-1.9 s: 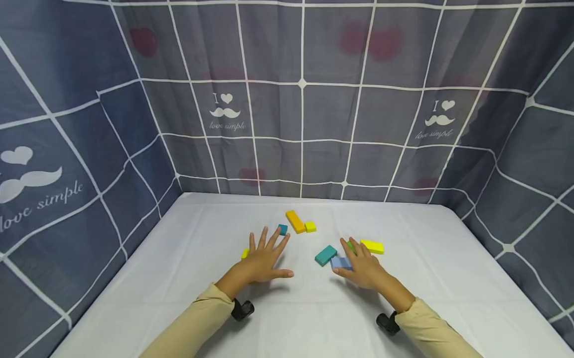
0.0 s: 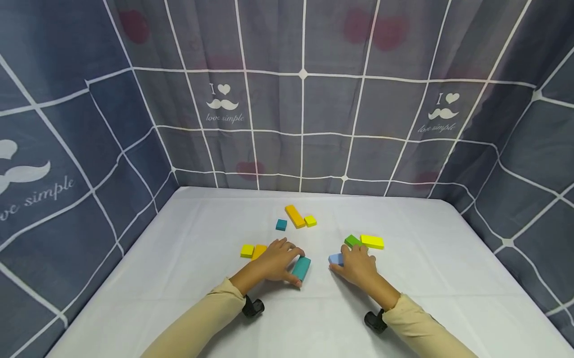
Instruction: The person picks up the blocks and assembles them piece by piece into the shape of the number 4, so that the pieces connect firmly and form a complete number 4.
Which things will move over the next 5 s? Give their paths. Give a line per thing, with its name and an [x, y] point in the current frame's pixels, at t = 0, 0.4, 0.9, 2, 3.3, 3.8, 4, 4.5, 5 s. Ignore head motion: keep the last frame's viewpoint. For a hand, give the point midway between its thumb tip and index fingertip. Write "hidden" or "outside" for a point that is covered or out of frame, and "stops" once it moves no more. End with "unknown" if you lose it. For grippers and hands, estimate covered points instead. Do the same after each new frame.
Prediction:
long teal block: [300, 268] [296, 277] [295, 296] [302, 316] stops
light blue block: [338, 260] [339, 260] [328, 264] [307, 279] [303, 283] stops
left hand: [302, 274] [297, 282] [296, 302] [303, 321] [296, 317] [299, 310] [300, 313] stops
right hand: [336, 263] [336, 264] [326, 271] [304, 288] [301, 289] stops

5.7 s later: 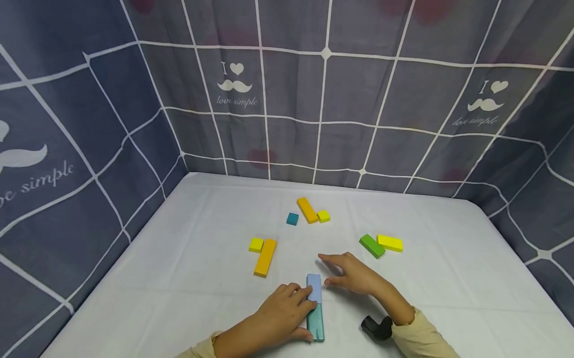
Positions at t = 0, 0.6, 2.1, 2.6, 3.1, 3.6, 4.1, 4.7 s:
small yellow square block: [324, 216] [322, 217] [319, 255] [313, 265] stops
right hand: [320, 272] [322, 221] [319, 258] [314, 265] stops

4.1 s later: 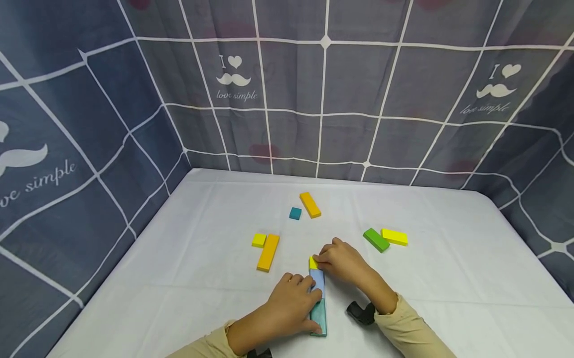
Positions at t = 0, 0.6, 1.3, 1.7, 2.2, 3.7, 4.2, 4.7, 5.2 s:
left hand: [317, 322] [317, 320] [318, 316] [318, 315] [318, 316] [321, 309] [318, 312] stops
right hand: [315, 265] [315, 264] [317, 264] [317, 263] [315, 265] [318, 264] [315, 264] [312, 230] [307, 219]

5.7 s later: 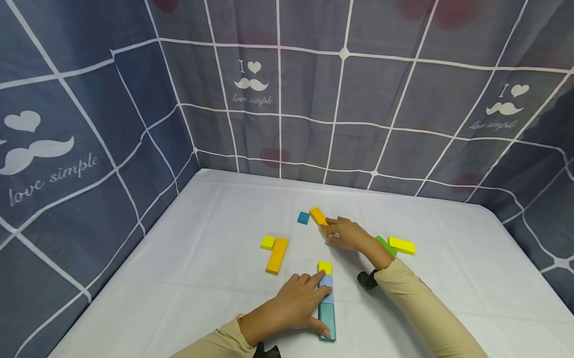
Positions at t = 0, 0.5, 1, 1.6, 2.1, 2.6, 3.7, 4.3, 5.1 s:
long orange block: [321, 220] [333, 241] [344, 257] [343, 257] [348, 263] [352, 267] stops
right hand: [322, 236] [339, 261] [351, 272] [349, 269] [354, 274] [358, 274] [357, 277] [356, 277] [343, 281]

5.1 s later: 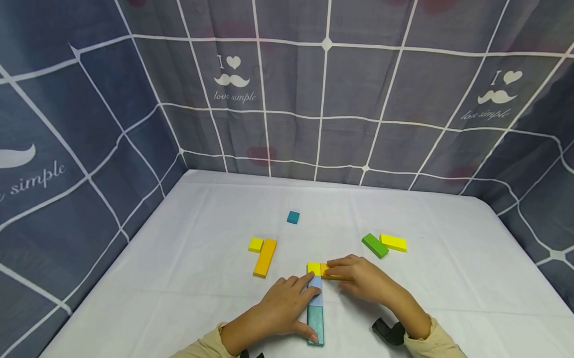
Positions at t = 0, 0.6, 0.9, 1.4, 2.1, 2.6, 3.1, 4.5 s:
right hand: [331, 284] [326, 291] [327, 291] [340, 273] [351, 261] [362, 251] [371, 249] [367, 251]

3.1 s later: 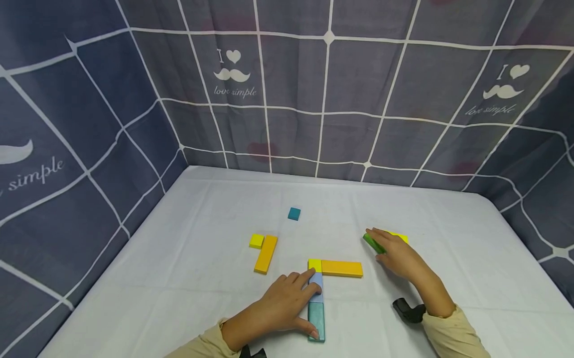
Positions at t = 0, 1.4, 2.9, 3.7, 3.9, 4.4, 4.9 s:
long orange block: [342, 267] [342, 267] [342, 267] [342, 265] [342, 264] [339, 259] [334, 251]
right hand: [372, 246] [368, 248] [359, 253] [350, 264] [349, 263] [345, 263] [340, 254]

